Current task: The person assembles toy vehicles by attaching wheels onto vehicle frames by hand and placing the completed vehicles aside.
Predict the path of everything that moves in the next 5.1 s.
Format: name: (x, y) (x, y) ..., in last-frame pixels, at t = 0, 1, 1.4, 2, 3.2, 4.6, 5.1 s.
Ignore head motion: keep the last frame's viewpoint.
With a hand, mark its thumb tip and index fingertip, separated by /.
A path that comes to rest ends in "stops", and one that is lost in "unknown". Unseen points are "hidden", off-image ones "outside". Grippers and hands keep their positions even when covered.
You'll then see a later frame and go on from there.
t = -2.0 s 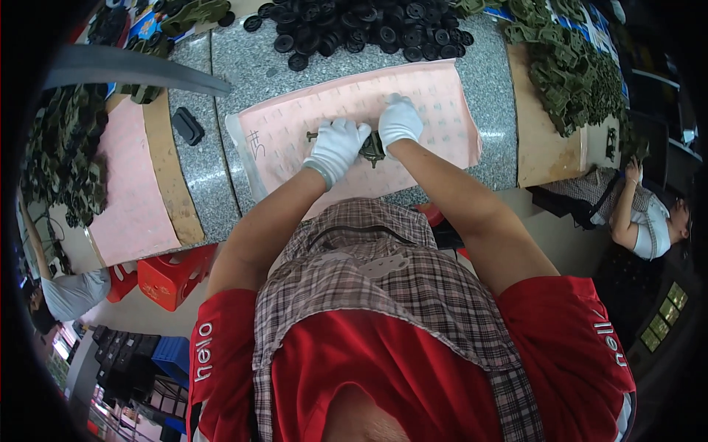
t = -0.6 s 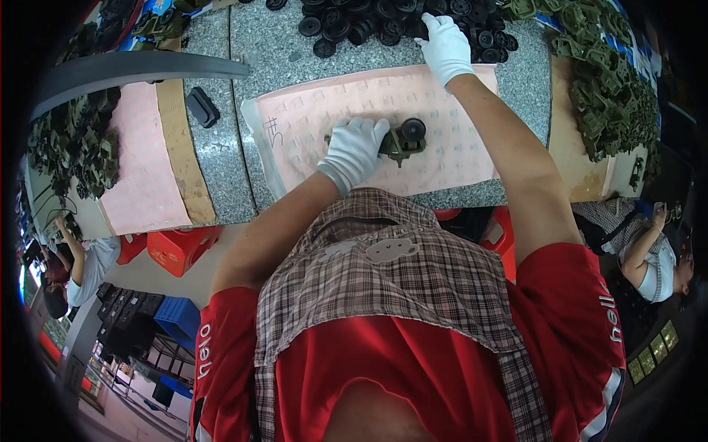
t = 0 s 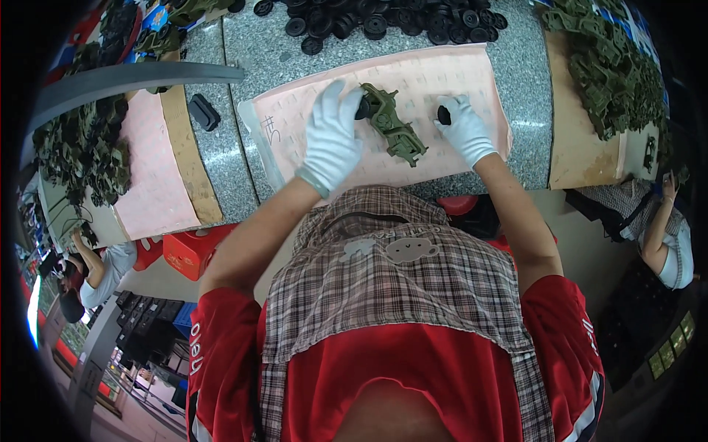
green toy vehicle frame: (391, 124) (408, 120) (413, 121) (404, 128) (376, 96) (386, 134) (375, 132)
black toy wheel: (444, 115) (430, 137) (432, 135) hidden (412, 102) (399, 119) hidden
black toy wheel: hidden hidden hidden hidden (438, 24) (449, 109) (401, 128)
left hand: (358, 127)/(358, 91) (392, 133)/(393, 113) (396, 133)/(394, 115) (398, 134)/(396, 119) (358, 105)/(369, 79) (364, 151)/(364, 118) (375, 144)/(362, 119)
right hand: (435, 121)/(440, 99) (426, 146)/(432, 120) (418, 141)/(439, 120) (411, 99)/(415, 87) (432, 25)/(448, 18) (439, 116)/(442, 99) (409, 137)/(395, 112)

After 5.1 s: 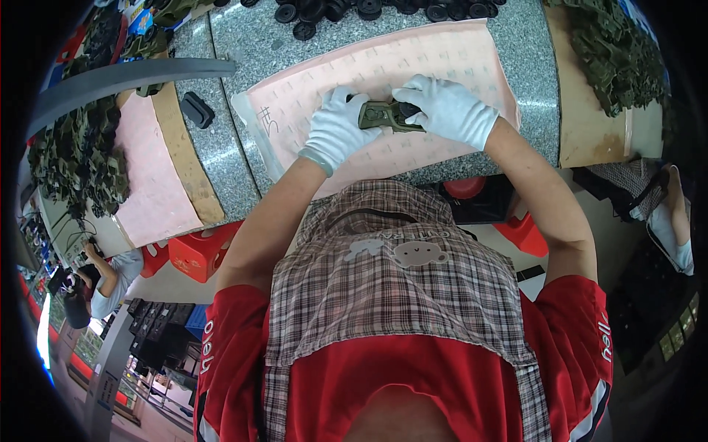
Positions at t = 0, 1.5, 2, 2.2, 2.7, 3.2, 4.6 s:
green toy vehicle frame: (379, 115) (378, 122) (385, 121) (385, 120) (348, 102) (373, 92) (374, 100)
black toy wheel: (407, 109) hidden hidden hidden (360, 133) hidden hidden
black toy wheel: hidden hidden hidden hidden (433, 12) (403, 76) hidden
left hand: (380, 128)/(365, 101) (384, 131)/(373, 101) (383, 130)/(373, 104) (378, 131)/(373, 105) (334, 101)/(323, 59) (373, 117)/(342, 75) (377, 115)/(355, 74)
right hand: (415, 118)/(400, 93) (377, 106)/(370, 96) (400, 77)/(398, 70) (395, 54)/(405, 48) (423, 17)/(436, 8) (402, 80)/(396, 53) (359, 54)/(363, 43)

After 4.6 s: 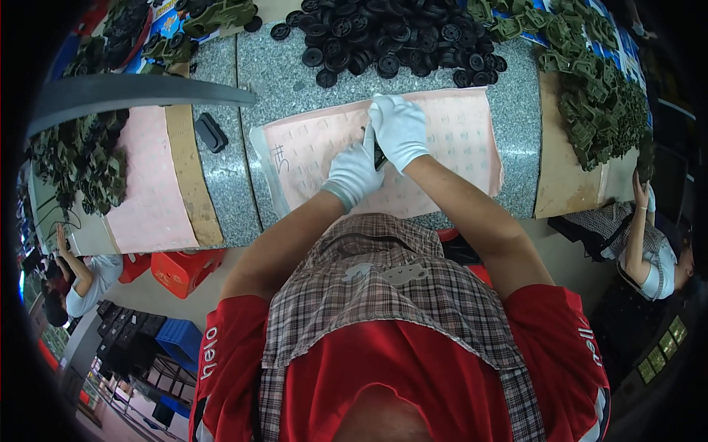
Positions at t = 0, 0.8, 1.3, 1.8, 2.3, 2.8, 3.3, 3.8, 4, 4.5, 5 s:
green toy vehicle frame: (378, 152) (380, 163) (344, 108) outside outside outside outside outside outside hidden hidden
green toy vehicle frame: hidden hidden hidden hidden hidden (593, 143) (577, 145) (379, 137) (372, 142) (384, 145) (389, 163)
green toy vehicle frame: hidden hidden hidden hidden hidden (584, 119) (560, 114) (537, 103) stops
black toy wheel: hidden hidden (355, 90) outside hidden hidden hidden hidden hidden hidden hidden
black toy wheel: hidden hidden hidden hidden hidden hidden hidden (489, 80) (478, 77) (461, 104) (433, 146)
left hand: (380, 167)/(364, 126) (383, 168)/(371, 139) (356, 119)/(323, 87) outside outside outside (466, 148)/(467, 144) (389, 148)/(381, 127) (372, 154)/(359, 127) (376, 163)/(379, 131) (380, 178)/(375, 149)
right hand: (373, 110)/(377, 98) (373, 123)/(373, 108) (432, 120)/(435, 107) (458, 201)/(455, 196) (485, 181)/(485, 173) (592, 129)/(611, 118) (571, 161)/(585, 141) (472, 113)/(486, 100) (467, 75)/(487, 69) (455, 111)/(459, 96) (440, 148)/(426, 130)

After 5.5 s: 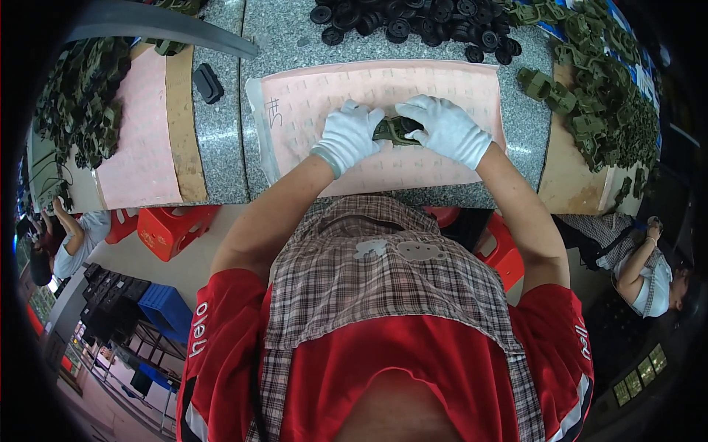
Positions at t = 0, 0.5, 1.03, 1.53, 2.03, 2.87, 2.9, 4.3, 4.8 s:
green toy vehicle frame: (386, 130) (387, 131) (389, 135) (384, 140) (386, 138) (389, 114) (392, 114) (412, 119) (413, 118)
black toy wheel: (408, 123) (410, 121) (411, 128) hidden hidden (374, 92) (375, 93) hidden hidden
black toy wheel: hidden hidden hidden hidden hidden (488, 37) (486, 36) (455, 139) (437, 132)
left hand: (380, 143)/(375, 117) (382, 142)/(376, 118) (381, 145)/(380, 121) (382, 142)/(386, 120) (387, 149)/(380, 122) (397, 152)/(373, 109) (397, 158)/(382, 115) (392, 127)/(387, 119) (393, 128)/(387, 115)
right hand: (415, 132)/(404, 107) (407, 131)/(410, 108) (402, 88)/(399, 74) (382, 114)/(373, 99) (396, 106)/(391, 92) (483, 42)/(493, 24) (481, 41)/(490, 23) (439, 142)/(456, 123) (420, 140)/(437, 119)

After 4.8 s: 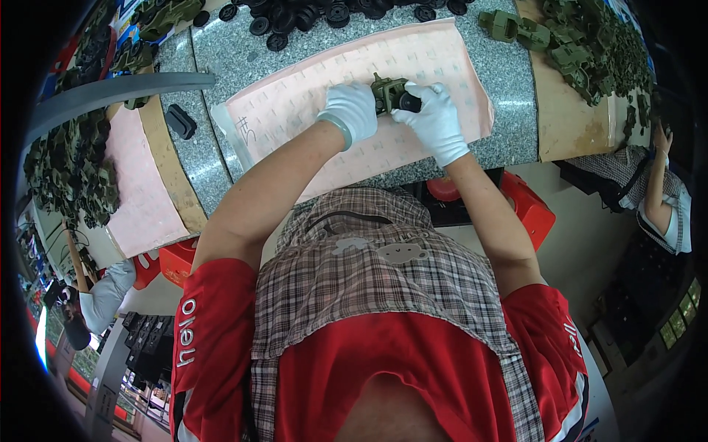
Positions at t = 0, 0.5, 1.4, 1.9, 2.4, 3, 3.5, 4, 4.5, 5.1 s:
green toy vehicle frame: (382, 96) (379, 98) (378, 112) (378, 104) (365, 112) (350, 83) (350, 90) (364, 114) stops
black toy wheel: (409, 103) hidden hidden (405, 111) (376, 79) (362, 59) (365, 69) (379, 95) hidden hidden
black toy wheel: hidden hidden hidden hidden (438, 3) (429, 67) (424, 78) (426, 81) (383, 101) (389, 101)
left hand: (364, 112)/(356, 101) (363, 112)/(358, 107) (374, 118)/(366, 106) (368, 117)/(360, 104) (369, 125)/(364, 106) (334, 96)/(326, 74) (343, 115)/(338, 76) (353, 127)/(344, 101) (356, 130)/(347, 107) (358, 129)/(350, 108)
right hand: (394, 116)/(406, 90) (393, 71)/(394, 57) (374, 97)/(360, 77) (399, 41)/(414, 28) outside (440, 60)/(442, 55) (427, 74)/(429, 67) (421, 89)/(419, 67) (394, 108)/(371, 90) (370, 73)/(363, 62)

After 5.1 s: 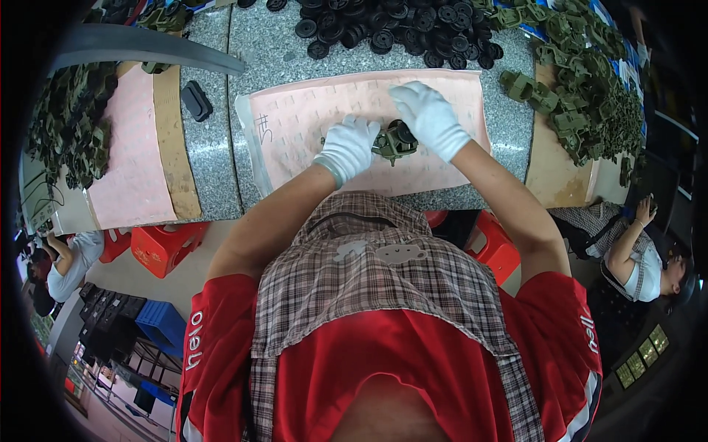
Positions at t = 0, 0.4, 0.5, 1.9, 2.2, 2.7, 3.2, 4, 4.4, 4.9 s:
green toy vehicle frame: (383, 143) (385, 144) (385, 145) (365, 130) (373, 134) (384, 133) stops
black toy wheel: (405, 133) hidden hidden (334, 111) (357, 101) hidden hidden hidden hidden hidden
black toy wheel: hidden hidden hidden (444, 35) (432, 97) (436, 114) (402, 145) hidden hidden hidden
left hand: (370, 152)/(367, 131) (373, 151)/(371, 133) (373, 152)/(371, 133) (361, 150)/(341, 122) (342, 122)/(369, 92) (369, 140)/(367, 104) (361, 139)/(367, 113) (359, 140)/(367, 111) (365, 142)/(372, 123) (372, 142)/(374, 122)
right hand: (399, 106)/(394, 92) (407, 105)/(400, 99) (405, 105)/(400, 100) (440, 27)/(445, 26) (435, 83)/(436, 83) (431, 119)/(433, 97) (397, 158)/(396, 130) (386, 110)/(391, 94) (418, 106)/(433, 95) (391, 114)/(390, 89)

